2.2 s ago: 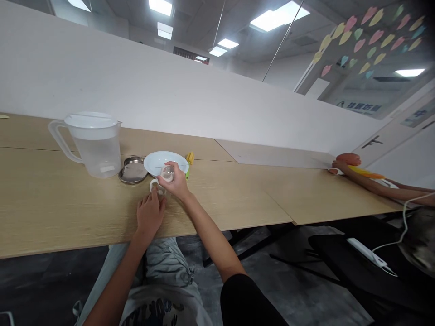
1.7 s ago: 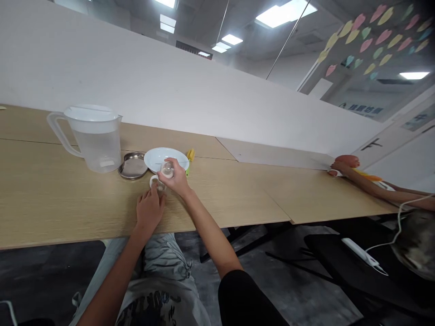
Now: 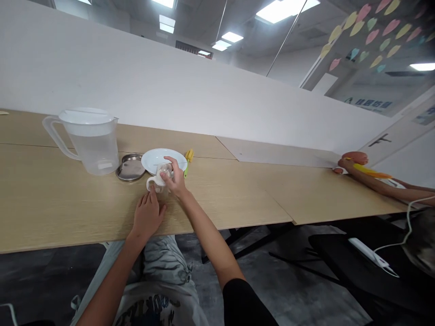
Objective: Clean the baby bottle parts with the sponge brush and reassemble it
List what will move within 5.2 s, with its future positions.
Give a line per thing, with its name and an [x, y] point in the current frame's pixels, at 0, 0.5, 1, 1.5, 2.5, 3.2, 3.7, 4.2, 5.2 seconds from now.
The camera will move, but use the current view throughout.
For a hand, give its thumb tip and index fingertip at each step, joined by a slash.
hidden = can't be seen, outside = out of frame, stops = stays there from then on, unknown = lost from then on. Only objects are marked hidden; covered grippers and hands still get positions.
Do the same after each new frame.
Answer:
clear plastic bottle cap: [164, 172] [163, 171] [162, 170] [163, 171] hidden [176, 161] [175, 164] [171, 164] hidden

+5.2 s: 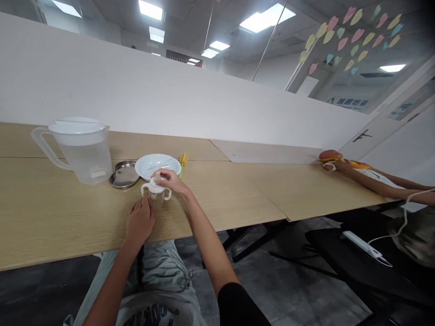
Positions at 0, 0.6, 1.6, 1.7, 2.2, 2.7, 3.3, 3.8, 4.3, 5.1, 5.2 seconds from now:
white screw ring with nipple: [156, 181] [156, 181] [156, 183] [157, 182] [158, 186] [159, 182] [176, 167] [179, 160] [175, 163] [172, 165] [171, 165]
right hand: [155, 180]/[154, 178] [151, 194]/[151, 181] [159, 195]/[149, 169] [159, 197]/[149, 168] [163, 192]/[151, 174] [161, 192]/[152, 177] [175, 174]/[169, 158] [176, 161]/[181, 153] [169, 163]/[174, 158] [167, 166]/[171, 159] [166, 166]/[170, 161]

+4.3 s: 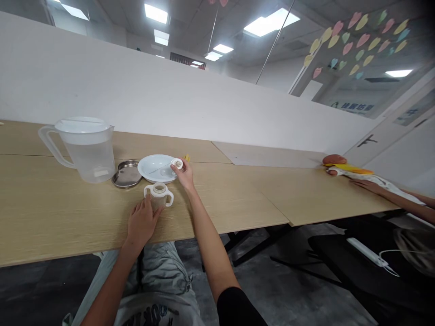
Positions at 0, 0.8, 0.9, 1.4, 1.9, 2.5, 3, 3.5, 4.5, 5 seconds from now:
white screw ring with nipple: [177, 164] [174, 166] [174, 166] [175, 168] [175, 169] [174, 167] [172, 171] [171, 172] stops
right hand: [171, 164]/[177, 159] [169, 167]/[174, 160] [169, 167]/[172, 162] [170, 167]/[174, 166] [175, 170]/[172, 165] [175, 168]/[172, 161] [169, 169]/[171, 168] [169, 171]/[170, 176] unknown

